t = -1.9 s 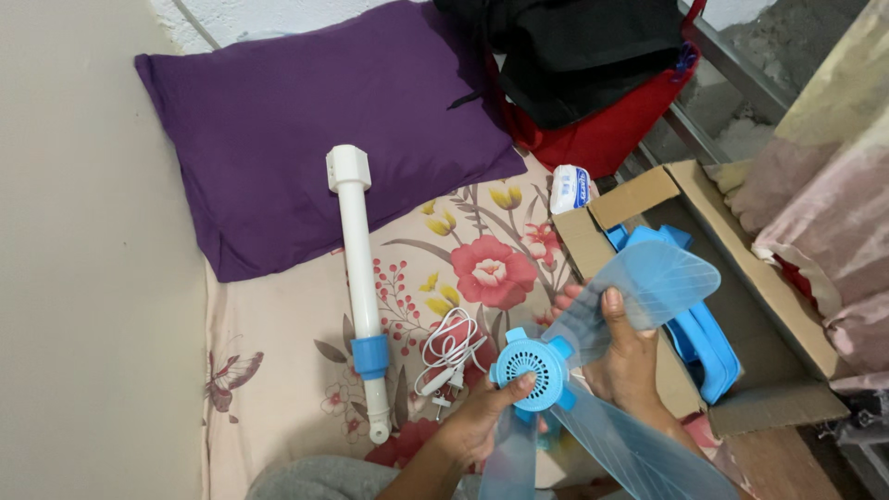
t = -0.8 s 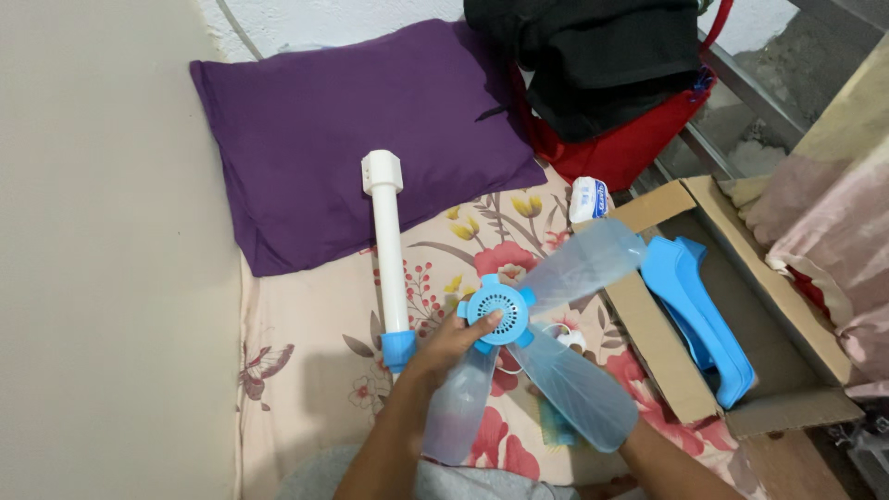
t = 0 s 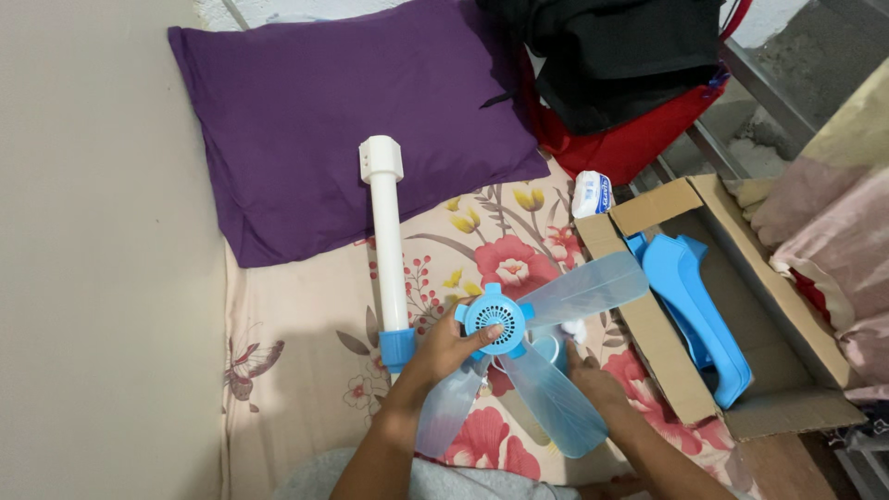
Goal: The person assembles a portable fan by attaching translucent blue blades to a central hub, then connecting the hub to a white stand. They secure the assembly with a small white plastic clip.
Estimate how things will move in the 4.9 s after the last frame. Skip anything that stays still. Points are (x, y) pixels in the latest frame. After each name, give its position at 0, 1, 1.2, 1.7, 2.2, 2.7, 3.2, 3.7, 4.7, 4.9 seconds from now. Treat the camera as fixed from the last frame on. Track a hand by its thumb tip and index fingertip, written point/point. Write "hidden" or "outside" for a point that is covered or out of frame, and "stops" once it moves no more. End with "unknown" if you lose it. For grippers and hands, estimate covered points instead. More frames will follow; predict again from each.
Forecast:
blue fan hub with motor and blades: (493, 324) (457, 288) (449, 280) (455, 281) (452, 288) (487, 317) (502, 314) (505, 314) (534, 348) (533, 351)
translucent blue fan blade: (561, 401) (561, 401) (561, 401) (561, 401) (561, 401) (561, 401) (566, 395) (575, 370) (637, 256) (618, 259)
white power cord with switch: (477, 341) (477, 341) (462, 350) (476, 315) (500, 214) stops
left hand: (499, 328)/(491, 302) (455, 292)/(453, 273) (442, 281)/(451, 271) (443, 282)/(458, 270) (455, 289)/(454, 266) (491, 323)/(485, 295) (505, 320)/(499, 286) (512, 324)/(503, 286) (539, 365)/(532, 320) (539, 367)/(530, 323)
right hand: (569, 383)/(576, 339) (519, 355)/(515, 319) (488, 376)/(475, 350) (479, 309)/(465, 294) (528, 319)/(512, 307) (566, 381)/(571, 341) (566, 360)/(565, 329) (588, 355)/(589, 336) (608, 291)/(604, 278) (591, 294)/(588, 279)

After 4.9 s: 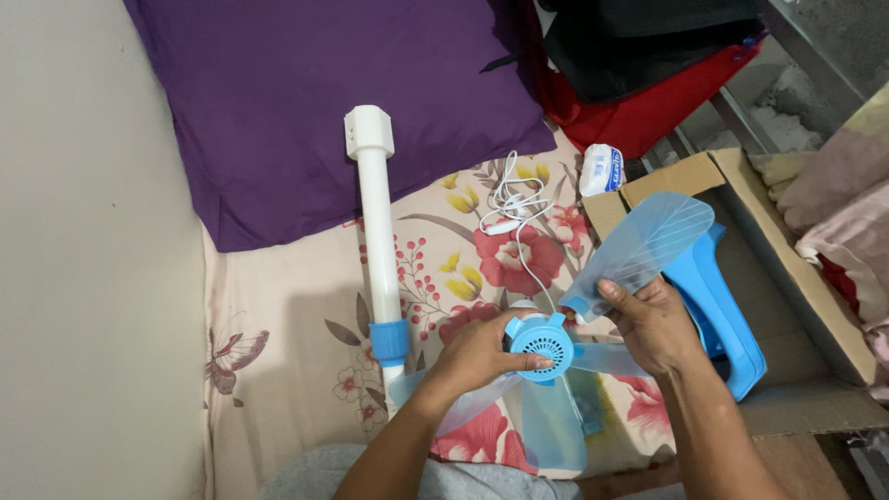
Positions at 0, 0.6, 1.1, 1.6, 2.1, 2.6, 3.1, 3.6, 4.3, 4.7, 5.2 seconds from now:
blue fan hub with motor and blades: (540, 350) (530, 363) (527, 362) (527, 362) (524, 331) (527, 326) (523, 320) (515, 310) (523, 316) stops
translucent blue fan blade: (642, 253) (643, 282) (620, 287) (617, 286) (684, 271) (619, 281) (605, 280) (604, 274) (646, 264) (641, 264) (638, 266)
left hand: (547, 369)/(537, 318) (532, 383)/(533, 333) (530, 381)/(531, 336) (533, 382)/(530, 331) (533, 339)/(505, 291) (556, 387)/(536, 381) (518, 341)/(485, 310) (514, 327)/(510, 303) (518, 329)/(516, 301) (516, 327)/(517, 306) (518, 332)/(514, 299)
right hand: (606, 288)/(603, 271) (605, 310)/(602, 296) (588, 316)/(585, 299) (579, 320)/(577, 309) (652, 294)/(650, 288) (593, 298)/(590, 292) (576, 304)/(568, 297) (587, 298)/(572, 299) (614, 287)/(604, 273) (613, 291)/(603, 276) (601, 295)/(593, 284)

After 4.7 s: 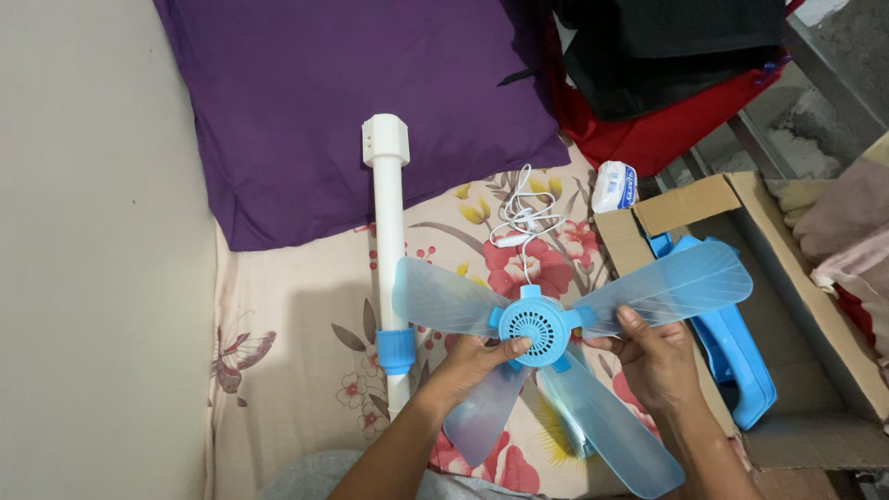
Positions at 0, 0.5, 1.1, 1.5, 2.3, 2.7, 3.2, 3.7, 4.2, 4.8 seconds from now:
blue fan hub with motor and blades: (533, 331) (532, 330) (546, 345) (544, 345) (540, 355) (519, 328) (526, 332) (516, 316) (535, 328) (542, 332)
translucent blue fan blade: (664, 290) (663, 293) (682, 306) (683, 309) (674, 324) (642, 288) (631, 305) (613, 275) (601, 301) (624, 273)
translucent blue fan blade: (574, 414) (574, 414) (574, 414) (574, 414) (574, 414) (574, 414) (584, 402) (620, 359) (646, 300) (560, 296)
left hand: (527, 343)/(528, 321) (529, 348)/(525, 313) (536, 364)/(539, 326) (534, 364)/(540, 326) (538, 376)/(529, 315) (513, 335)/(510, 300) (520, 338)/(517, 297) (508, 322)/(500, 284) (533, 343)/(518, 299) (547, 354)/(521, 305)
right hand: (628, 311)/(618, 296) (615, 315)/(607, 303) (613, 328)/(613, 319) (607, 329)/(606, 323) (596, 340)/(591, 333) (595, 351)/(594, 324) (585, 360)/(594, 358) (657, 334)/(647, 320) (697, 299)/(714, 281) (571, 333)/(605, 295)

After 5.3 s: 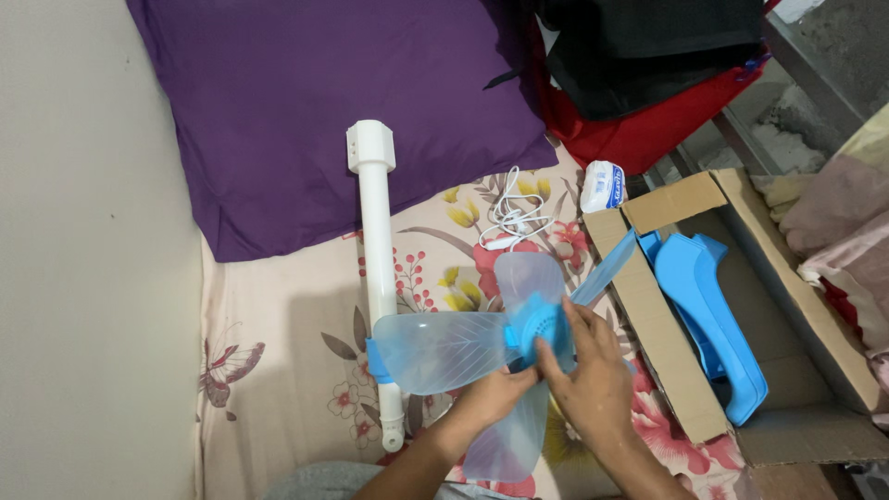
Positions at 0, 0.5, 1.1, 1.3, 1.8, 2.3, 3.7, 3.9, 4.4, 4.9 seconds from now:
blue fan hub with motor and blades: (539, 331) (541, 329) (531, 327) (532, 330) (551, 345) (521, 285) (552, 376) (556, 375) (552, 368) (519, 336)
translucent blue fan blade: (606, 268) (599, 267) (588, 299) (593, 305) (637, 328) (623, 308) (603, 461) (605, 463) (602, 457) (594, 419)
translucent blue fan blade: (532, 299) (528, 307) (660, 270) (686, 268) (681, 275) (701, 268) (606, 300) (608, 301) (604, 300) (595, 315)
left hand: (544, 362)/(515, 310) (537, 381)/(539, 354) (497, 330)/(500, 315) (495, 329)/(514, 340) (468, 324)/(523, 321) (485, 319)/(486, 283) (540, 396)/(541, 335) (545, 393)/(542, 338) (541, 389)/(536, 335) (516, 352)/(504, 305)
right hand: (534, 348)/(568, 297) (523, 356)/(566, 301) (657, 295)/(642, 288) (688, 292)/(674, 283) (690, 300)/(678, 296) (697, 297)/(689, 289) (587, 317)/(568, 310) (575, 318)/(566, 318) (586, 312)/(572, 311) (572, 354)/(626, 323)

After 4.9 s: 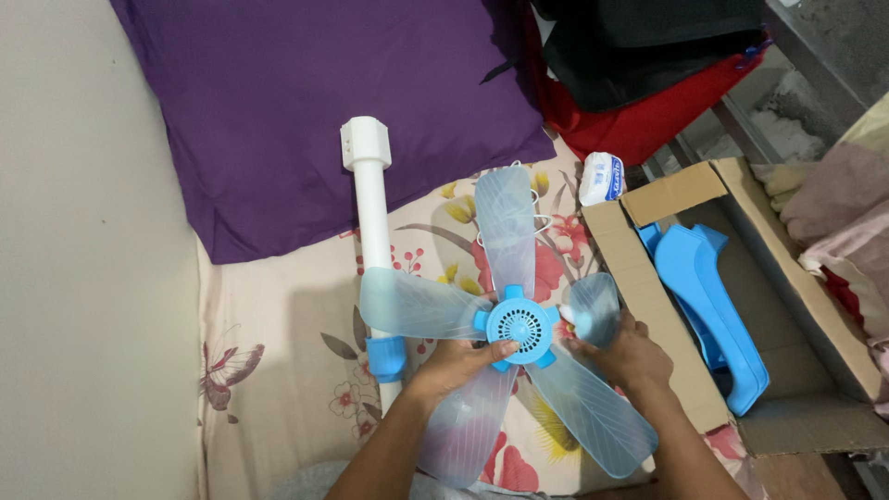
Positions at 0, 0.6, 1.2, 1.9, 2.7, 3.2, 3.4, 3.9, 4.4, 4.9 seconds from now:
blue fan hub with motor and blades: (518, 331) (523, 329) (525, 330) (524, 330) (525, 336) (520, 338) (520, 341) (528, 341) (508, 306) (512, 313)
translucent blue fan blade: (594, 412) (600, 410) (620, 419) (615, 417) (611, 425) (599, 427) (598, 428) (608, 427) (608, 353) (603, 373)
translucent blue fan blade: (594, 308) (616, 282) (633, 274) (629, 277) (638, 286) (638, 295) (639, 298) (642, 297) (583, 230) (593, 247)
left hand: (515, 347)/(502, 299) (519, 345)/(504, 302) (518, 346)/(512, 311) (516, 347)/(504, 304) (518, 358)/(513, 307) (516, 358)/(512, 314) (514, 359)/(510, 314) (521, 365)/(516, 313) (500, 323)/(496, 289) (496, 326)/(497, 296)
right hand: (572, 347)/(626, 315) (608, 312)/(606, 309) (609, 300)/(598, 294) (598, 305)/(587, 305) (589, 314)/(589, 306) (582, 320)/(585, 312) (581, 321)/(582, 314) (623, 311)/(599, 298) (691, 266)/(625, 274) (649, 285)/(615, 288)

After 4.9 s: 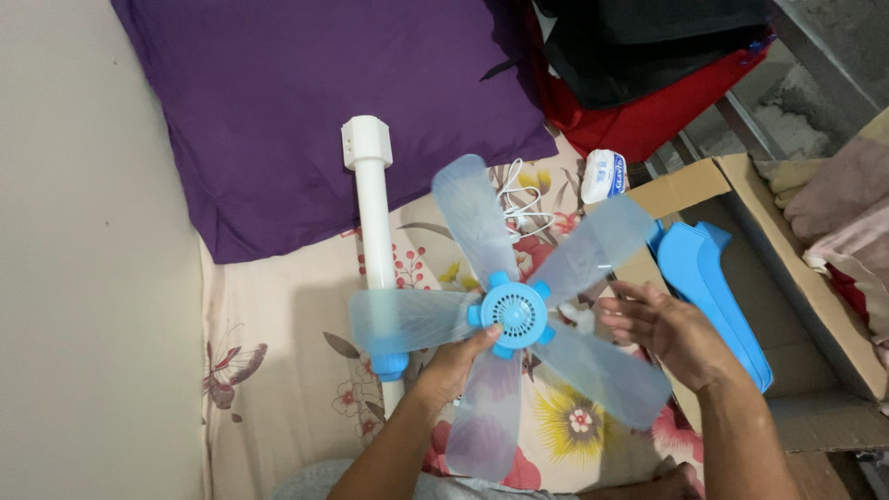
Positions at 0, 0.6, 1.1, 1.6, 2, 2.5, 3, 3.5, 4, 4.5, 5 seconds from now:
blue fan hub with motor and blades: (513, 314) (527, 339) (524, 342) (528, 335) (524, 330) (517, 322) (513, 304) (549, 321) (581, 299) (559, 311) (585, 308)
translucent blue fan blade: (604, 374) (608, 424) (595, 417) (604, 414) (602, 411) (615, 428) (617, 377) (604, 396) (628, 388) (611, 392) (647, 390)
translucent blue fan blade: (593, 247) (639, 291) (630, 295) (631, 284) (624, 281) (660, 258) (640, 225) (636, 278) (642, 284) (617, 292) (653, 278)
white stand pole with blue collar: (379, 260) (379, 260) (379, 260) (379, 260) (379, 260) (379, 260) (379, 260) (379, 260) (384, 266) (393, 263) (316, 277)
left hand: (496, 327)/(497, 297) (510, 355)/(511, 314) (517, 354)/(516, 314) (507, 341)/(503, 304) (513, 352)/(503, 298) (496, 338)/(503, 311) (495, 330)/(483, 300) (528, 353)/(530, 340) (394, 321)/(352, 308) (428, 325)/(410, 312) (415, 313)/(389, 305)
right hand: (650, 285)/(616, 288) (607, 305)/(600, 292) (600, 311)/(594, 299) (612, 313)/(587, 315) (598, 316)/(584, 318) (636, 295)/(627, 290) (623, 342)/(586, 328) (583, 353)/(573, 345) (608, 335)/(597, 331) (587, 341)/(578, 340) (618, 338)/(609, 333)

